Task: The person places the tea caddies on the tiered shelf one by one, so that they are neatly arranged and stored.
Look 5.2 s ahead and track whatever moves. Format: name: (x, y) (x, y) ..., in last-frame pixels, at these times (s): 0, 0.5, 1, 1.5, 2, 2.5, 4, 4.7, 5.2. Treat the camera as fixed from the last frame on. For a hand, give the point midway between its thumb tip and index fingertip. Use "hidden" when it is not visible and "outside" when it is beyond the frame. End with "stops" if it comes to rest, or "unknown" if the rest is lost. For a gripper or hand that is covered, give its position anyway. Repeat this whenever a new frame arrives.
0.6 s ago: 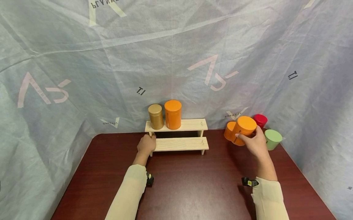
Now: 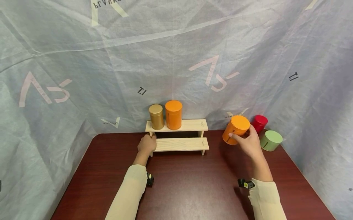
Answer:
tall orange tea caddy: (236, 130) (231, 129) (226, 129) (222, 128) (215, 129) (207, 132) (200, 124) (196, 119) (195, 116)
right hand: (238, 128) (232, 127) (227, 126) (222, 127) (216, 128) (208, 131) (201, 123) (199, 118) (198, 116)

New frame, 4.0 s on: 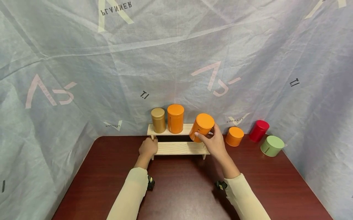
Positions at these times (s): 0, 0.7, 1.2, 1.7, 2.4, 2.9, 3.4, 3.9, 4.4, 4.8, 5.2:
tall orange tea caddy: (202, 128) (198, 123) (196, 119) stops
right hand: (203, 127) (201, 122) (199, 120) (198, 120) (198, 122) (198, 122) (198, 123) (200, 123) (206, 127) (210, 128) (215, 127)

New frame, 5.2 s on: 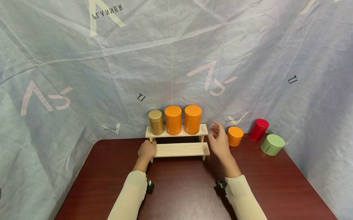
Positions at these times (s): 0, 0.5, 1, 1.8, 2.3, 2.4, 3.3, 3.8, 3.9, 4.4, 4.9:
short orange tea caddy: (235, 136) (235, 136) (235, 136) (235, 136) (234, 137) (233, 137) (231, 134) (229, 132) (228, 132) (226, 131) (223, 133)
right hand: (214, 127) (223, 127) (232, 129) (241, 133) (238, 134) (238, 134) (235, 130) (233, 128) (233, 128) (231, 127) (229, 127)

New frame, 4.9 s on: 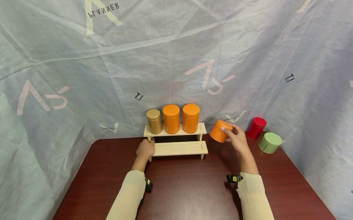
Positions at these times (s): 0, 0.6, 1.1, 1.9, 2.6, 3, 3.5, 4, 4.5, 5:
short orange tea caddy: (221, 131) (218, 133) (215, 135) (208, 138) (202, 140) (198, 142) (193, 144) (188, 147) (183, 149) (177, 150)
right hand: (227, 126) (224, 127) (220, 129) (212, 133) (205, 136) (201, 138) (196, 140) (191, 142) (185, 144) (180, 146)

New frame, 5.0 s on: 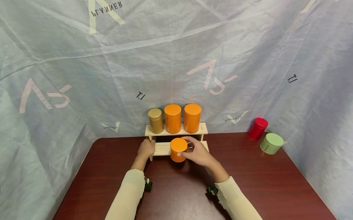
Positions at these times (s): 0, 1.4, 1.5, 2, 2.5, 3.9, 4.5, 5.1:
short orange tea caddy: (179, 150) (169, 151) (169, 151) (165, 147) (164, 145) (160, 145) stops
right hand: (181, 146) (172, 147) (171, 147) (168, 145) (166, 144) (163, 149) stops

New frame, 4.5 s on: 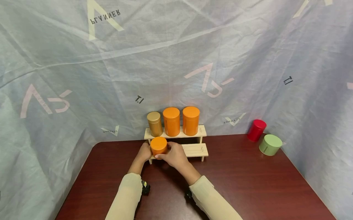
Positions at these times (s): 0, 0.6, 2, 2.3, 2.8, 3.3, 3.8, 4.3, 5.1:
right hand: (161, 151) (162, 150) (163, 148) (163, 148) (166, 149) (175, 152) (189, 153) (207, 155) (257, 141)

